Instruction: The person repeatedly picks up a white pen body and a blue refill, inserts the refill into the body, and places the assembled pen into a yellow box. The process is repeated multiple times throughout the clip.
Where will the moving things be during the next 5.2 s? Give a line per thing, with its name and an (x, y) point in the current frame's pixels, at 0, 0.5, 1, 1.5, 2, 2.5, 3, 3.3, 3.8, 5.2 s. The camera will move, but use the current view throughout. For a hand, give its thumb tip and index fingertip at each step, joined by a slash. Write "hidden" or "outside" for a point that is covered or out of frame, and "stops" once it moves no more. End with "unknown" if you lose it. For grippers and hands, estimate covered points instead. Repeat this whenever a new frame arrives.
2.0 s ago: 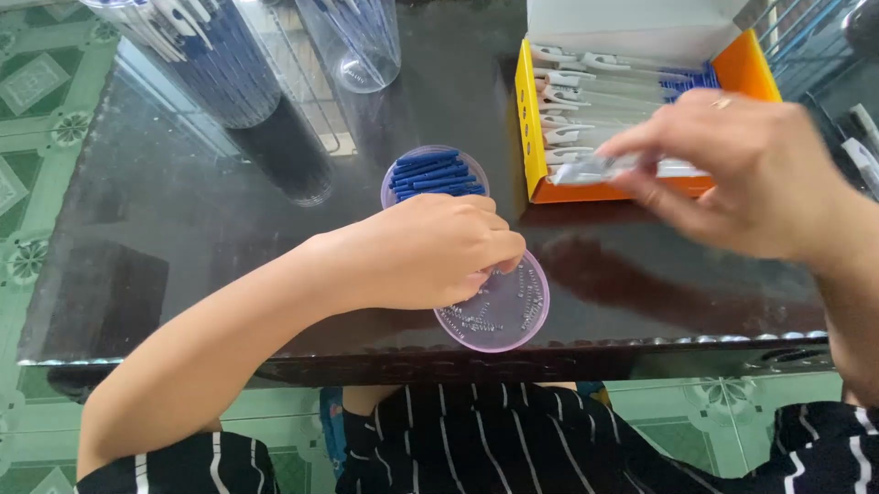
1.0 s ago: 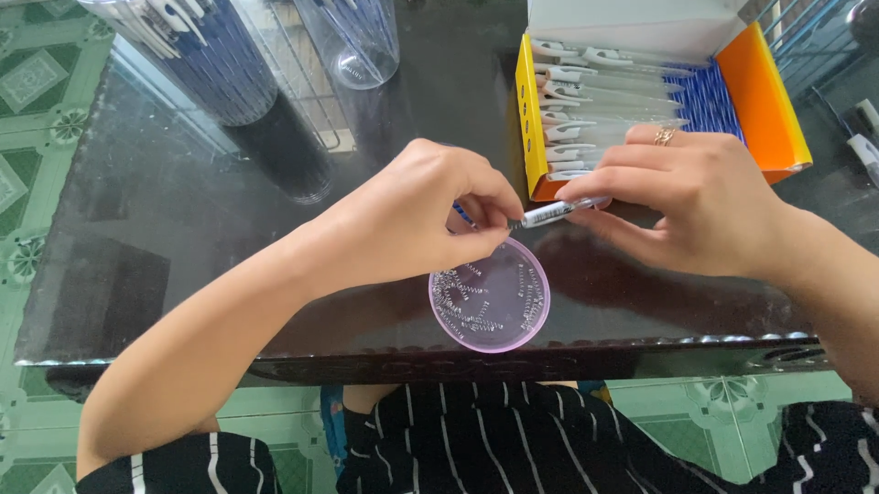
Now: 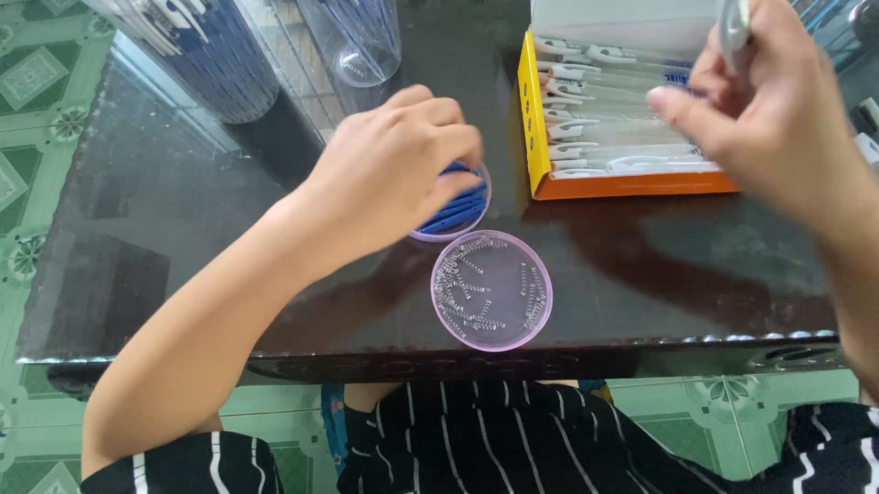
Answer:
clear pen barrel with white clip: (735, 34) (722, 74) (826, 16) (635, 160) (631, 164) (620, 196) (667, 104) (672, 103) (622, 142) (595, 178)
thin blue ink refill: hidden hidden (741, 25) (573, 158) (557, 166) (566, 188) (551, 119) (547, 112) (561, 146) hidden
blue pen plunger: hidden hidden hidden (471, 160) (485, 171) (513, 193) (443, 124) (441, 118) (470, 147) (522, 181)
left hand: (473, 181)/(463, 162) (434, 169)/(435, 171) (443, 179)/(438, 181) (476, 171)/(487, 147) (484, 180)/(508, 161) (508, 201)/(530, 183) (475, 126)/(494, 126) (475, 124)/(489, 122) (502, 152)/(515, 147) (517, 178)/(509, 167)
right hand: (659, 95)/(722, 84) (731, 116)/(737, 81) (769, 39)/(783, 27) (623, 167)/(580, 157) (641, 168)/(588, 156) (634, 179)/(575, 176) (650, 110)/(630, 98) (651, 109)/(632, 95) (601, 149)/(597, 116) (586, 180)/(583, 176)

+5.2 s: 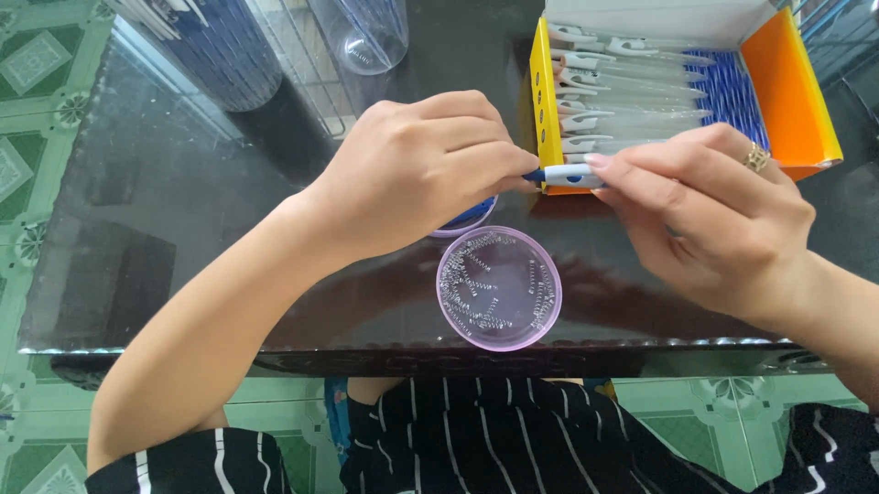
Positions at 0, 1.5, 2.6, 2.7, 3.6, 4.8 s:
clear pen barrel with white clip: hidden hidden (649, 124) (637, 149) (600, 182) (611, 192)
small metal spring: hidden hidden (556, 176) (561, 158) (539, 184) (565, 194)
right hand: (601, 176)/(598, 172) (630, 151)/(616, 119) (646, 127)/(641, 120) (633, 151)/(617, 137) (599, 168)/(579, 151) (581, 210)/(575, 186)

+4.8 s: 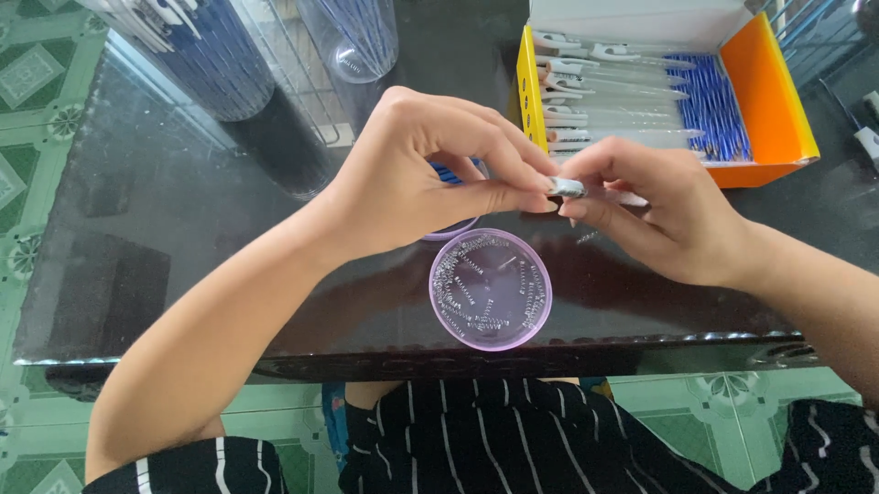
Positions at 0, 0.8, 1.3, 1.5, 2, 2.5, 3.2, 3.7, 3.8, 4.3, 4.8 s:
clear pen barrel with white clip: (597, 192) (754, 34) (736, 63) (802, 34) (715, 156) (695, 165) (689, 127) (725, 68) (723, 76) (602, 183) (612, 162)
thin blue ink refill: hidden hidden hidden (764, 54) (592, 166) (580, 174) (602, 180) (599, 94) (593, 101) hidden hidden
blue pen plunger: hidden hidden (437, 156) (456, 145) (498, 168) (497, 170) (495, 194) (491, 132) (491, 134) (496, 196) (516, 169)
left hand: (544, 201)/(548, 192) (439, 171)/(435, 156) (435, 165)/(431, 161) (448, 154)/(452, 147) (489, 180)/(507, 164) (489, 183)/(503, 166) (516, 205)/(560, 187) (483, 146)/(528, 117) (483, 147)/(529, 121) (528, 209)/(570, 112) (494, 172)/(492, 163)
right hand: (571, 211)/(563, 188) (718, 85)/(762, 75) (729, 97)/(736, 62) (766, 71)/(771, 64) (662, 179)/(616, 158) (649, 187)/(604, 169) (667, 170)/(624, 120) (706, 82)/(674, 64) (701, 87)/(669, 69) (583, 181)/(564, 160) (591, 162)/(588, 144)

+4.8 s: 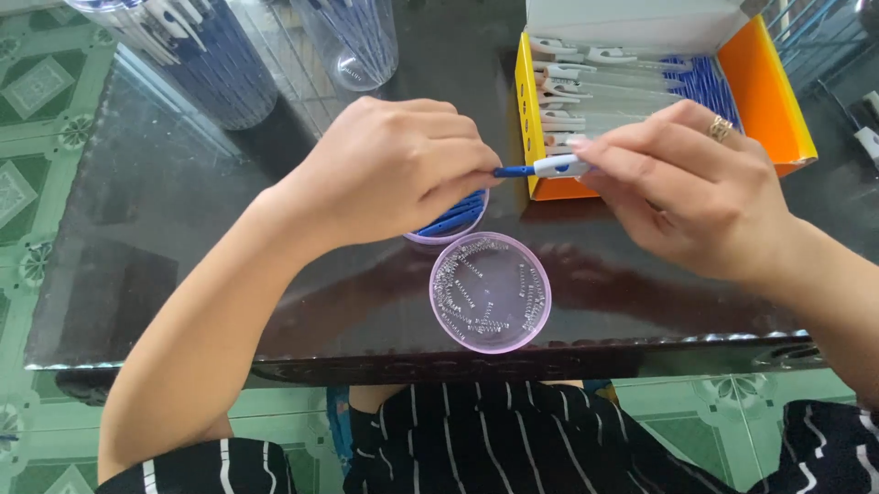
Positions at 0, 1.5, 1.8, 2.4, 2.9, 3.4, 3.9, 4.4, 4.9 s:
clear pen barrel with white clip: hidden hidden hidden (631, 67) (582, 175) (575, 171) (637, 80) (731, 55) (747, 31)
right hand: (584, 164)/(581, 146) (617, 112)/(612, 59) (609, 111)/(608, 86) (639, 78)/(615, 60) (575, 190)/(557, 168) (569, 174)/(556, 159) (612, 137)/(626, 100) (709, 91)/(743, 74) (690, 85)/(729, 46)

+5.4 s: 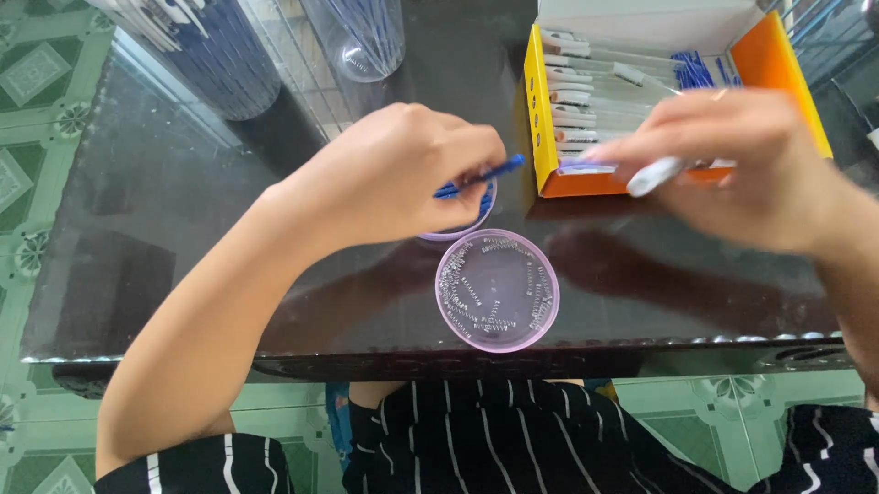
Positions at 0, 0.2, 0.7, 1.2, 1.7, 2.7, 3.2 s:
clear pen barrel with white clip: (669, 170) (637, 207) (644, 204) (638, 214) (628, 223) (683, 111) (601, 181)
thin blue ink refill: (602, 166) (576, 193) (579, 186) (577, 188) (567, 194) (561, 136) hidden
blue pen plunger: (482, 176) (494, 201) (495, 200) (494, 196) (497, 200) (475, 163) hidden
left hand: (472, 187)/(477, 175) (484, 206)/(493, 196) (483, 205)/(499, 193) (488, 201)/(494, 193) (493, 204)/(493, 201) (476, 177)/(490, 169) (532, 206)/(546, 170)
right hand: (641, 156)/(599, 155) (619, 189)/(573, 189) (627, 188)/(579, 184) (622, 193)/(586, 186) (639, 186)/(579, 186) (665, 102)/(626, 105) (580, 189)/(567, 155)

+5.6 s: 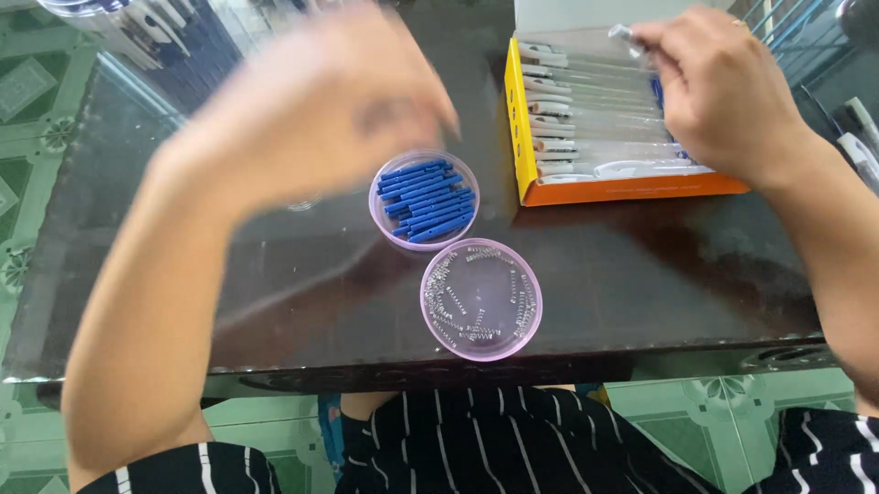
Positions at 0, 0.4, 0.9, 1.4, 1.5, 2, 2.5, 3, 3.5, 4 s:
clear pen barrel with white clip: (641, 45) (573, 172) (569, 194) (570, 188) (571, 197) (570, 188) (744, 35) (705, 72) (730, 40) (634, 183)
thin blue ink refill: hidden hidden hidden hidden hidden hidden hidden hidden (697, 39) (555, 177)
blue pen plunger: hidden hidden hidden hidden hidden hidden hidden hidden (447, 151) (496, 174)
left hand: (441, 184)/(458, 173) (441, 284)/(450, 303) (506, 199)/(502, 203) (495, 205)/(496, 214) (502, 209)/(503, 214) (504, 201)/(519, 183) (469, 183)/(455, 144) (404, 176)/(401, 185) (450, 162)/(450, 145) (497, 177)/(501, 162)
right hand: (660, 61)/(634, 39) (578, 176)/(545, 154) (562, 203)/(539, 176) (559, 196)/(540, 170) (560, 197)/(536, 175) (560, 192)/(539, 167) (658, 70)/(695, 63) (684, 109)/(707, 73) (694, 51)/(724, 63) (593, 190)/(571, 176)

